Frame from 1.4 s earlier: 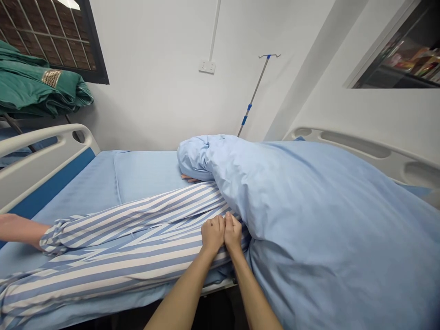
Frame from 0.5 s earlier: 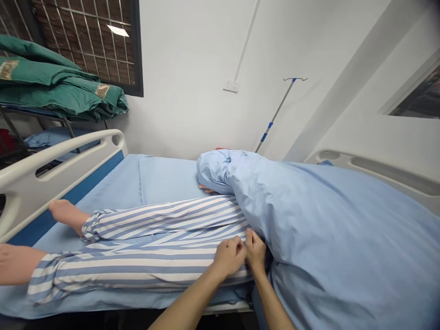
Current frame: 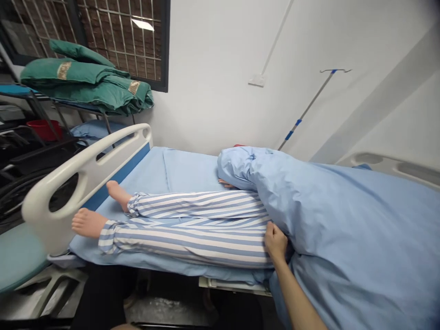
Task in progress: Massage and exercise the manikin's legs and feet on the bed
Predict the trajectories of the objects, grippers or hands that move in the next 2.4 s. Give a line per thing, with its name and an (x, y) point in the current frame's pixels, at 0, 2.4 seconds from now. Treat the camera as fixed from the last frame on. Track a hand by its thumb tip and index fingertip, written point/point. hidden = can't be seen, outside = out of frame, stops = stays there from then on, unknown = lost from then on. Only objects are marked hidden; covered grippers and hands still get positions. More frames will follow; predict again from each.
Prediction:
manikin's right leg in striped pajamas: (189, 204) (192, 179)
right hand: (269, 225)/(265, 230) (134, 157)/(131, 147)

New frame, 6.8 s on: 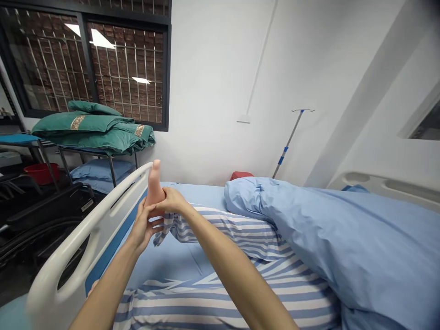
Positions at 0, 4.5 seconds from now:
manikin's right leg in striped pajamas: (214, 225) (206, 250)
manikin's left leg in striped pajamas: (206, 307) (246, 318)
left hand: (157, 206)/(153, 196) (129, 316)/(120, 315)
right hand: (150, 209)/(158, 199) (193, 296)/(197, 292)

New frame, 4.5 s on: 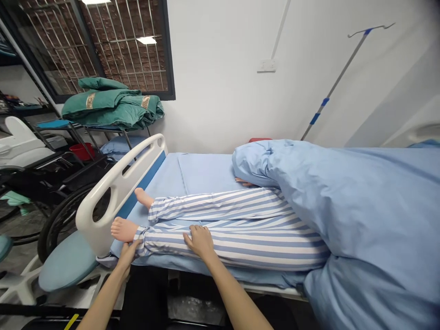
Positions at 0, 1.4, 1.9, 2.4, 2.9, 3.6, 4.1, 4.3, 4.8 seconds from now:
manikin's left leg in striped pajamas: (217, 246) (226, 201) (227, 220) (216, 248) (215, 244) (250, 195) (221, 223) (215, 234) (220, 246)
right hand: (186, 233)/(191, 232) (135, 172)/(151, 152) (129, 202)/(141, 177) (143, 248)/(146, 228) (139, 243)/(144, 224) (154, 144)/(167, 121) (129, 205)/(138, 186) (132, 227)/(139, 208) (143, 244)/(147, 226)

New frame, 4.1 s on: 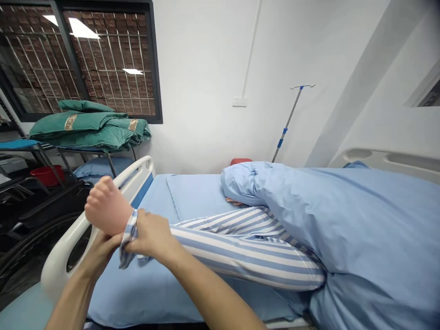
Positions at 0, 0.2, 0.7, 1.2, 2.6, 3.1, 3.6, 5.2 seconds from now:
manikin's right leg in striped pajamas: (213, 223) (213, 223) (213, 223) (213, 223) (213, 223) (213, 223) (213, 223) (245, 187)
manikin's left leg in striped pajamas: (227, 254) (222, 269) (228, 285) (224, 257) (220, 272) (220, 279) stops
left hand: (128, 237)/(131, 220) (125, 260)/(126, 248) (132, 281)/(129, 280) (128, 241)/(129, 235) (110, 234)/(120, 237) unknown
right hand: (127, 246)/(137, 220) (123, 274)/(131, 246) (132, 295)/(137, 268) (126, 255)/(137, 228) (125, 280)/(132, 253) (149, 277)/(152, 258) (219, 246)/(222, 247) (227, 210)/(226, 205)

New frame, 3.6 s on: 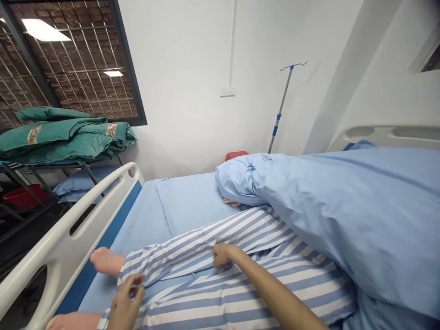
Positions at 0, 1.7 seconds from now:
manikin's right leg in striped pajamas: (196, 247) (224, 196)
left hand: (146, 277)/(148, 269) (191, 239)/(188, 230)
right hand: (218, 267)/(221, 269) (224, 218)/(222, 212)

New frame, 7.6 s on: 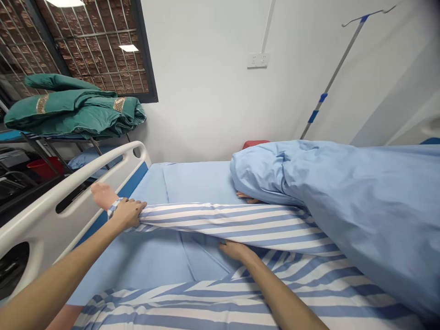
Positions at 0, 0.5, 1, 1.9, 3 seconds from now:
manikin's right leg in striped pajamas: (213, 222) (212, 231) (197, 243) stops
manikin's left leg in striped pajamas: (210, 310) (210, 310) (210, 310) (216, 316) (253, 285)
left hand: (137, 221)/(145, 211) (138, 238)/(146, 226) (142, 292)/(157, 253) outside/(103, 302) outside/(174, 305)

